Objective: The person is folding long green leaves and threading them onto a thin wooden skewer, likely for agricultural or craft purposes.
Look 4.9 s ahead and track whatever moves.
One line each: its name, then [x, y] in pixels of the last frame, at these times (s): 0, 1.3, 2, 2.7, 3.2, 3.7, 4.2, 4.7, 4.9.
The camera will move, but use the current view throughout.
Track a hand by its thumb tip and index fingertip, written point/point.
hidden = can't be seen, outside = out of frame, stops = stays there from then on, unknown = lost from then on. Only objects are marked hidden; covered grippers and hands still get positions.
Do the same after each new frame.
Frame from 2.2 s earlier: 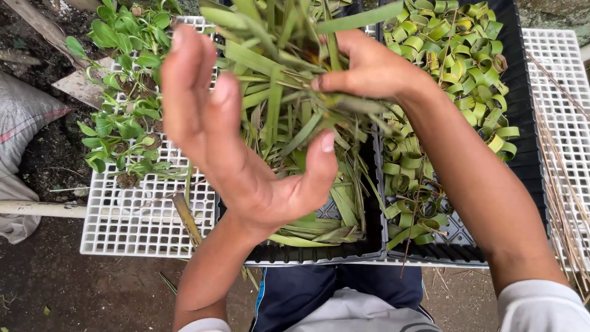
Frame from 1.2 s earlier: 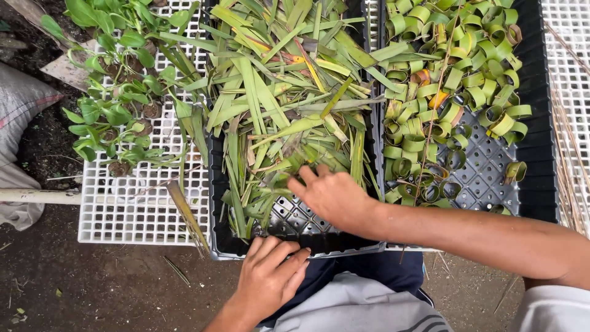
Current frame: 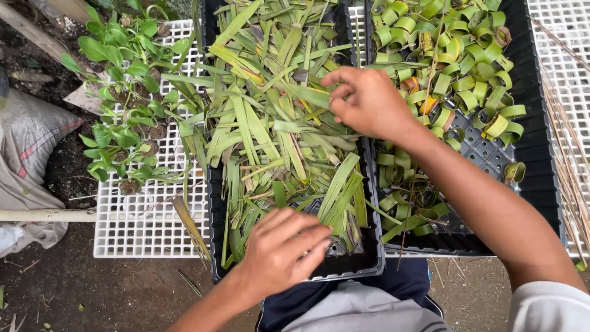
green leaf strip: [315, 96] [329, 137] [346, 137] [314, 125] [328, 143] [334, 148] stops
left hand: [329, 238]/[330, 231] [302, 120]/[316, 128] [345, 148]/[344, 132] [312, 123]/[316, 120] [319, 131]/[329, 118] [319, 134]/[336, 133] [317, 135]/[335, 135] [320, 138]/[332, 134] [323, 139]/[333, 137]
right hand: [336, 101]/[322, 85] [348, 118]/[347, 124] [353, 114]/[356, 119] [327, 164]/[315, 165] [331, 150]/[347, 125] [339, 151]/[351, 127] [345, 145]/[350, 130] [340, 153]/[354, 135] [342, 152]/[354, 138]

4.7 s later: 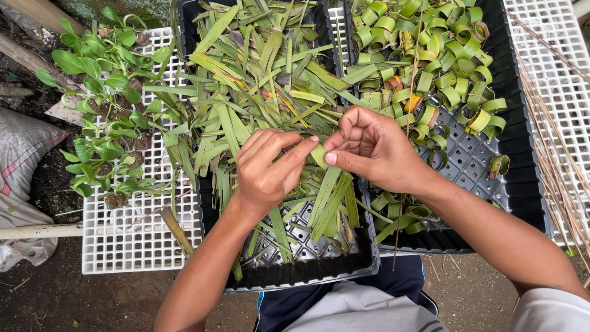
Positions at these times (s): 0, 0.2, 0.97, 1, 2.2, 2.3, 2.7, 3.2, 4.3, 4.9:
green leaf strip: [320, 155] [320, 157] [320, 159] [320, 159] [309, 133] [311, 134] [310, 136] [311, 137] [313, 137] [315, 140]
thin wooden skewer: [409, 115] [409, 115] [409, 115] [409, 115] [409, 115] [409, 115] [409, 115] [409, 115] [464, 150] [448, 165]
left hand: [306, 145]/[318, 140] [309, 146]/[319, 143] [311, 156]/[314, 150] [311, 156]/[314, 150] [313, 145]/[314, 146] [315, 146]/[316, 146] [320, 146]/[322, 146] [317, 146]/[319, 139] [317, 151]/[316, 137] [318, 152]/[319, 138]
right hand: [327, 158]/[340, 140] [329, 158]/[341, 144] [329, 161]/[340, 148] [329, 161]/[340, 148] [326, 139]/[324, 133] [325, 142]/[322, 140] [325, 141]/[318, 139] [324, 147]/[320, 147] [361, 186]/[362, 181] [340, 150]/[331, 149]

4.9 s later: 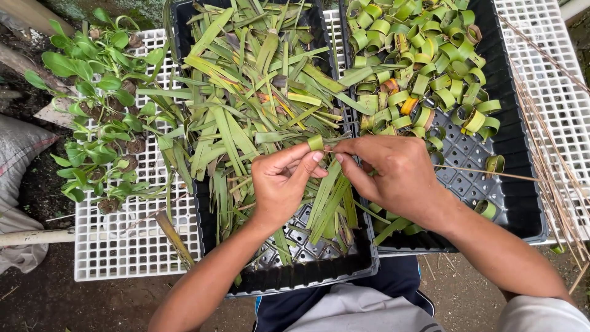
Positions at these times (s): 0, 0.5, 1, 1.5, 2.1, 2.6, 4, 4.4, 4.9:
green leaf strip: [315, 143] [325, 149] [328, 151] [322, 141] [331, 148] [327, 155] [326, 157] [327, 158] [328, 153]
thin wooden skewer: [452, 168] [458, 178] [461, 183] [456, 133] [451, 125] [447, 120] [451, 121] [450, 121] [456, 136]
left hand: [318, 155]/[320, 140] [320, 157]/[328, 152] [319, 156]/[330, 157] [315, 151]/[319, 145] [324, 157]/[329, 153] [324, 164]/[326, 163] [322, 164]/[332, 156] stops
right hand: [341, 153]/[333, 152] [341, 155]/[337, 156] [338, 154]/[335, 160] [338, 142]/[334, 149] [336, 153]/[337, 156] [333, 160]/[330, 160] [339, 157]/[336, 160] [340, 158]/[337, 162] [340, 156]/[341, 162]

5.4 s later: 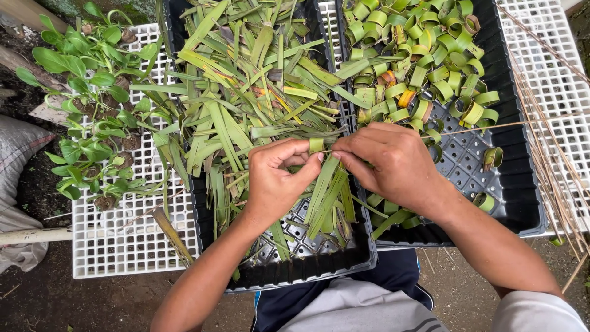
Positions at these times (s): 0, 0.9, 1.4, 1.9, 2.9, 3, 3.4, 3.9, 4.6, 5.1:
green leaf strip: [316, 145] [374, 175] hidden hidden hidden hidden hidden hidden hidden hidden
thin wooden skewer: [456, 132] [567, 207] outside outside [395, 104] stops
dark green leaf strip: hidden hidden hidden [418, 186] [340, 151] [338, 151] hidden hidden hidden hidden
light green leaf strip: hidden hidden hidden hidden [234, 128] [234, 128] [237, 137] [227, 108] [274, 126] [308, 128]
left hand: [320, 155]/[322, 148] [369, 181]/[373, 183] [385, 161]/[420, 124] [386, 191]/[384, 197] [337, 163]/[339, 166] [337, 168]/[335, 176] [221, 136]/[215, 146] [222, 112]/[223, 123] [272, 131]/[265, 144] [269, 117]/[255, 90]
right hand: [335, 148]/[333, 153] [436, 197]/[443, 203] [530, 193]/[530, 189] [480, 196]/[483, 195] [344, 148]/[342, 156] [342, 154]/[345, 165] [331, 184]/[335, 188] [333, 184]/[333, 187] [341, 108]/[341, 122] [312, 144]/[314, 152]

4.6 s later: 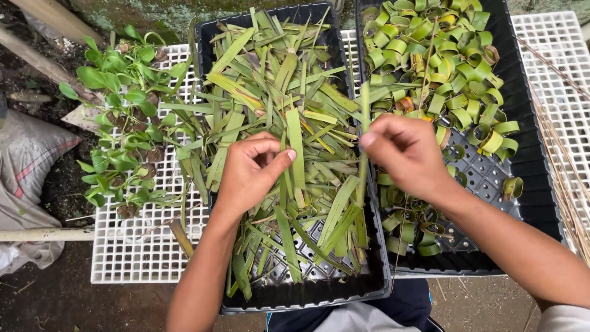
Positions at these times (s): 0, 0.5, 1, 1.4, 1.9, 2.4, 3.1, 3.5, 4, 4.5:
light green leaf strip: [295, 149] [329, 154] [311, 146] [316, 159] [326, 171] [337, 173] [342, 178] [338, 180] [337, 164] [334, 164]
left hand: [293, 155]/[286, 167] [293, 143]/[281, 117] [312, 155]/[317, 172] [312, 159]/[311, 145] [313, 158]/[324, 148] [319, 164]/[334, 165] [327, 169]/[338, 172] [324, 172]/[334, 175] [335, 175]/[337, 176] [336, 175]/[339, 179]
right hand: [362, 137]/[362, 151] [332, 170]/[334, 178] [334, 171]/[333, 173] [330, 190]/[323, 195] [332, 176]/[326, 175] [339, 175]/[332, 173] [341, 173]/[331, 173] [349, 169]/[334, 177] [341, 171]/[335, 166] [340, 172]/[335, 161]

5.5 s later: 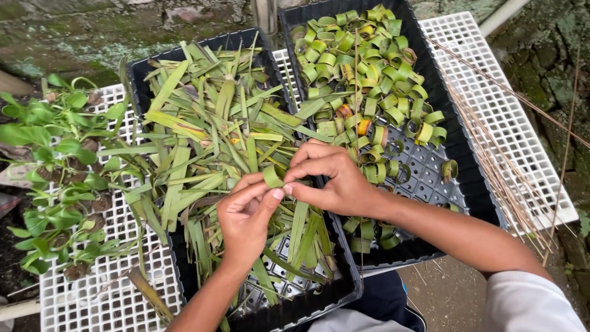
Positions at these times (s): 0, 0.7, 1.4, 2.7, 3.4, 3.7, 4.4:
thin wooden skewer: [357, 152] [347, 168] [393, 166] [402, 190] [401, 187] [388, 155] [390, 149]
left hand: [279, 190]/[280, 178] [275, 186]/[276, 174] [274, 186]/[275, 171] [275, 190]/[278, 177] [272, 188]/[276, 176] [273, 185]/[275, 178] [281, 194]/[285, 193]
right hand: [285, 186]/[282, 186] [368, 263]/[367, 275] [292, 180]/[284, 184] [289, 184]/[284, 185] [290, 180]/[282, 183] [289, 176]/[283, 179] [289, 187]/[284, 188]

